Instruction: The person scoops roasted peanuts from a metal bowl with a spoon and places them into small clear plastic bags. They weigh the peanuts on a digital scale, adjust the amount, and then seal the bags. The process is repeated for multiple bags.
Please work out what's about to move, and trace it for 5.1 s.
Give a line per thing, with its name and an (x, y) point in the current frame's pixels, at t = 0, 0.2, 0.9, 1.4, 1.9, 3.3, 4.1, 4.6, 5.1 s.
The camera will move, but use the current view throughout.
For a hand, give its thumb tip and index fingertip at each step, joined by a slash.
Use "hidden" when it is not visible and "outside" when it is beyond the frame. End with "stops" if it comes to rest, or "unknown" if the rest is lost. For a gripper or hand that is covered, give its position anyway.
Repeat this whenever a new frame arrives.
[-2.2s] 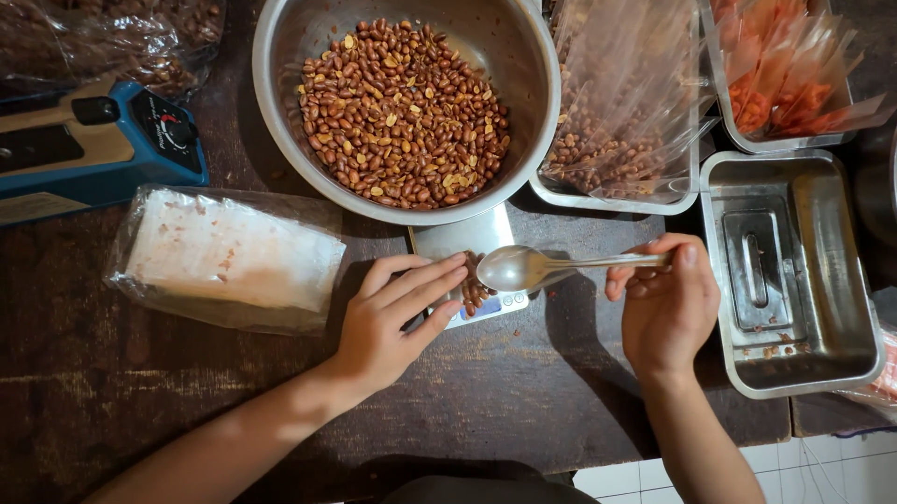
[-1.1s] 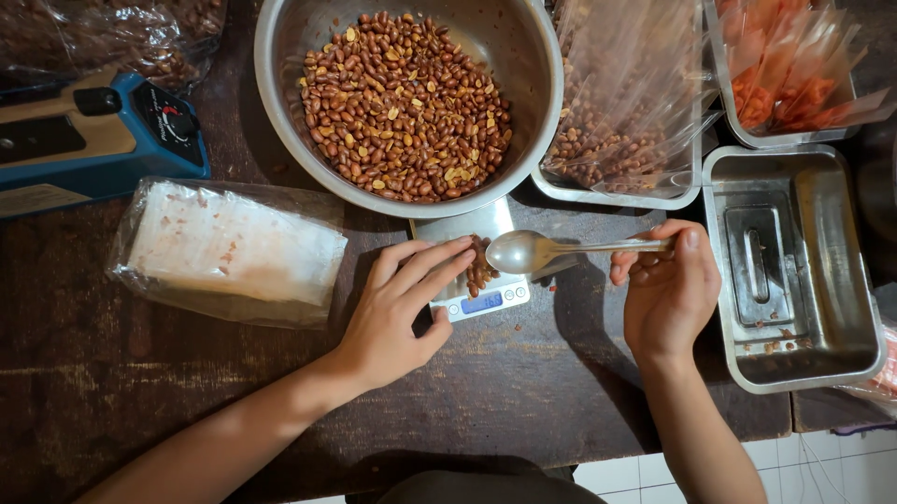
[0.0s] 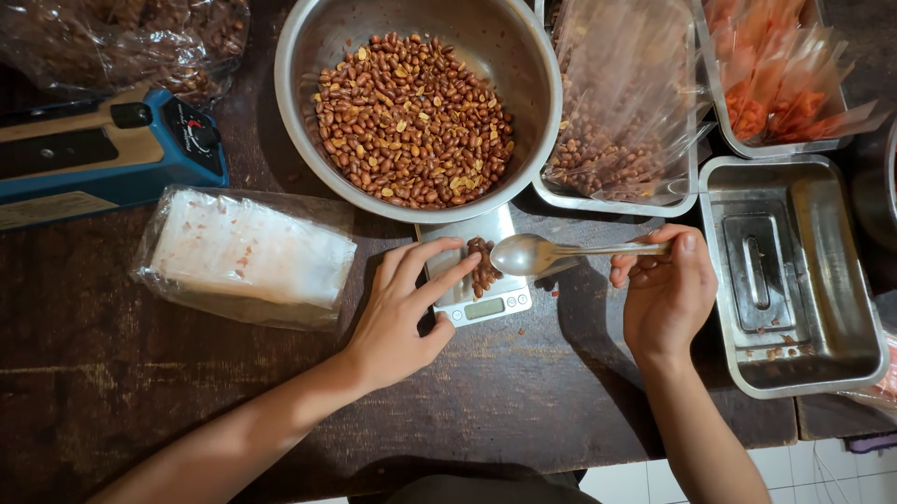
left hand: (441, 316)/(477, 257) (440, 317)/(479, 256) (439, 319)/(481, 258) (436, 318)/(478, 259) (438, 322)/(481, 270) (440, 320)/(477, 264) (437, 318)/(476, 260) (451, 319)/(475, 258) (473, 310)/(481, 264)
right hand: (691, 240)/(658, 239) (690, 243)/(658, 240) (691, 243)/(658, 242) (691, 242)/(659, 243) (692, 242)/(658, 241) (687, 244)/(655, 243) (687, 245)/(654, 244) (686, 248)/(652, 245) (687, 261)/(652, 257)

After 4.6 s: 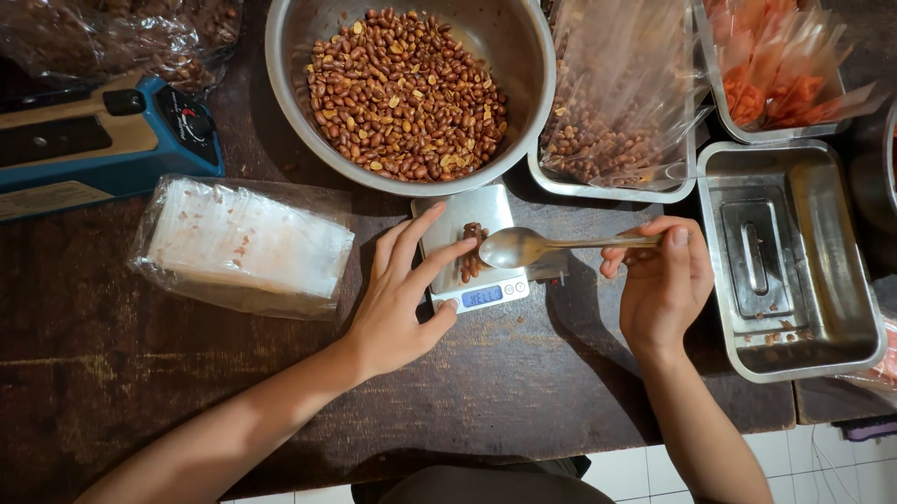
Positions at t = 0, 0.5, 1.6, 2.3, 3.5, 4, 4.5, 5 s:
metal spoon: (558, 245) (559, 254) (651, 224) (643, 226) (462, 129) (476, 126) (555, 177) (640, 219)
small clear plastic bag of peanuts: (489, 255) (491, 261) (458, 241) (480, 244) (473, 245) (473, 245) (487, 248) (495, 250)
left hand: (449, 306)/(473, 245) (471, 296)/(479, 250) (417, 263)/(434, 233) (452, 278)/(453, 232) (410, 259)/(433, 259) (411, 259)/(436, 259) (419, 260)/(442, 262) (425, 261)/(444, 259)
right hand: (684, 231)/(650, 229) (684, 244)/(649, 241) (792, 256)/(754, 241) (779, 253)/(749, 245) (531, 133)/(507, 121) (573, 127)/(551, 120) (671, 177)/(641, 172) (784, 212)/(733, 207)

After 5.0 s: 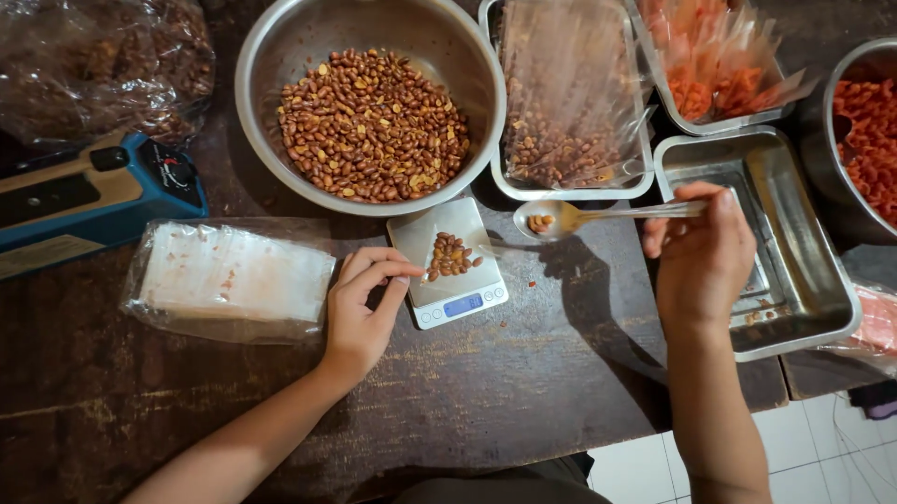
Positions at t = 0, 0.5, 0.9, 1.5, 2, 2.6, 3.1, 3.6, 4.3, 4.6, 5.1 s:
metal spoon: (598, 214) (581, 250) (585, 244) (617, 228) (563, 184) (432, 153) (448, 155) (573, 217) (572, 244) (600, 247) (602, 190)
right hand: (723, 193)/(680, 194) (674, 204)/(640, 221) (685, 209)/(650, 222) (739, 192)/(701, 206) (678, 187)/(647, 184) (488, 143)/(463, 139) (527, 136)/(502, 136) (676, 199)/(641, 205) (660, 214)/(624, 224) (705, 214)/(662, 221) (747, 178)/(699, 181)

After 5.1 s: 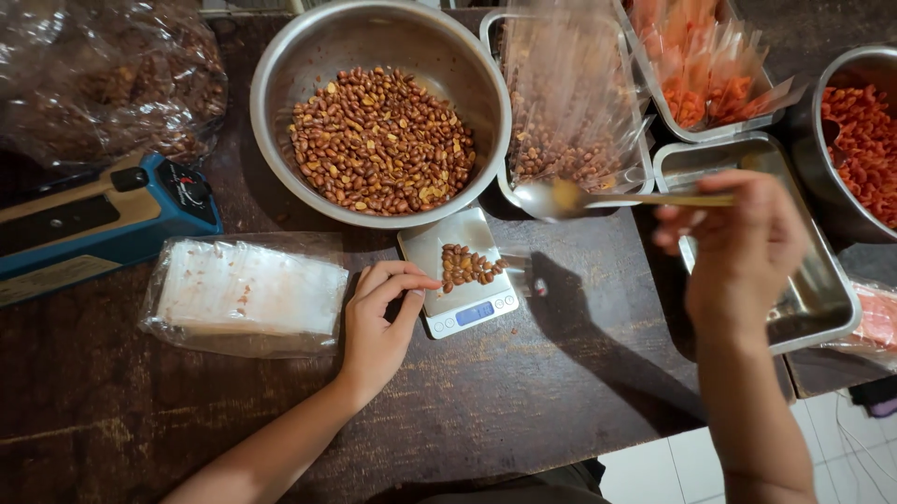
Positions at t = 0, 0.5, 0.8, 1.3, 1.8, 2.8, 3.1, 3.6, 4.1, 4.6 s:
metal spoon: (611, 199) (460, 181) stops
small clear plastic bag of peanuts: (482, 267) (480, 269) (480, 267) (474, 265) (482, 292) (464, 305) (463, 308) (468, 310) stops
left hand: (418, 290)/(438, 285) (417, 290)/(435, 292) (417, 289)/(437, 289) (429, 296)/(441, 291) (465, 326)/(433, 258) (462, 318)/(456, 300) (462, 316)/(460, 313) (456, 315)/(461, 302) (449, 310)/(467, 295) (445, 305)/(464, 288)
right hand: (753, 184)/(706, 188) (491, 213)/(477, 191) (525, 228)/(526, 194) (512, 283)/(518, 279) (516, 308)/(511, 308) (473, 316)/(470, 309) (472, 316)/(467, 313) (475, 308)/(480, 301) (482, 304)/(483, 293) (484, 305)/(483, 298)

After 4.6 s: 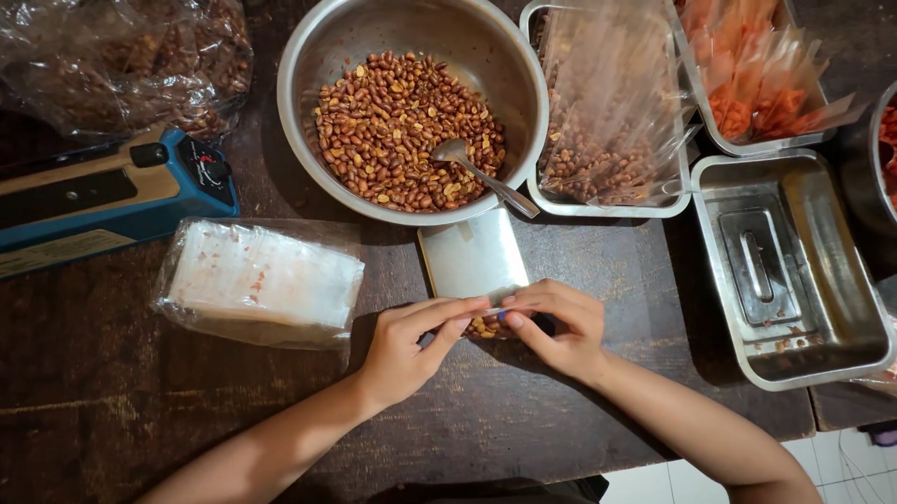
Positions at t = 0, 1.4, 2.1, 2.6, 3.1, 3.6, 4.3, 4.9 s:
left hand: (466, 312)/(487, 296) (473, 321)/(471, 283) (473, 323)/(477, 302) (477, 316)/(481, 297) (473, 324)/(474, 303) (476, 326)/(479, 304) (467, 326)/(472, 300) (469, 319)/(473, 299)
right hand: (506, 313)/(505, 306) (514, 316)/(506, 301) (491, 321)/(491, 302) (497, 318)/(494, 299) (492, 321)/(492, 303) (496, 326)/(497, 305) (491, 326)/(497, 300) (493, 317)/(497, 296)

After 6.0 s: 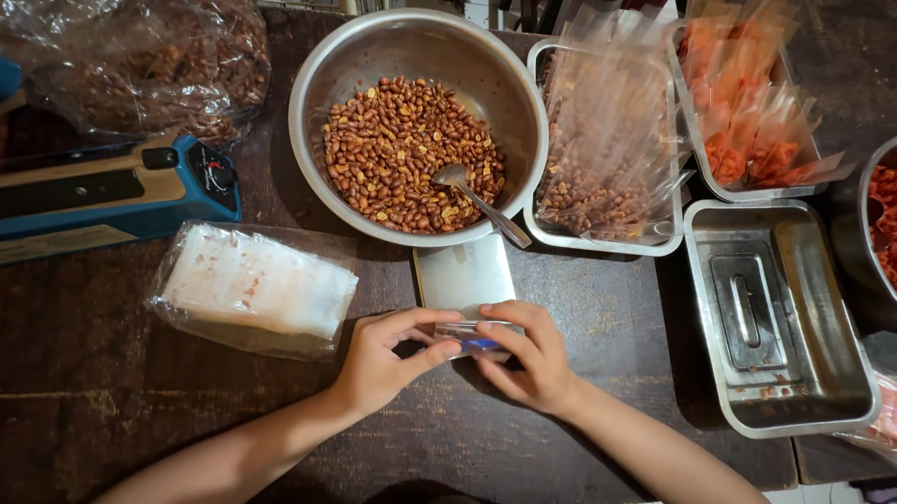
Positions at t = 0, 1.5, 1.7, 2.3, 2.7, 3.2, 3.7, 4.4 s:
small clear plastic bag of peanuts: (469, 337) (693, 219) (698, 211) (677, 209) (672, 216) (689, 209) (708, 221) hidden
left hand: (456, 349)/(460, 318) (419, 324)/(457, 334) (422, 324)/(459, 335) (421, 323)/(455, 338) (421, 322)/(455, 336) (439, 316)/(455, 324) (540, 296)/(546, 295) (446, 300)/(456, 302)
right hand: (479, 355)/(486, 325) (715, 213)/(748, 209) (723, 218)/(725, 211) (688, 206)/(693, 209) (676, 207)/(684, 212) (692, 223)/(710, 203) (705, 265)/(695, 245) (554, 296)/(535, 302)

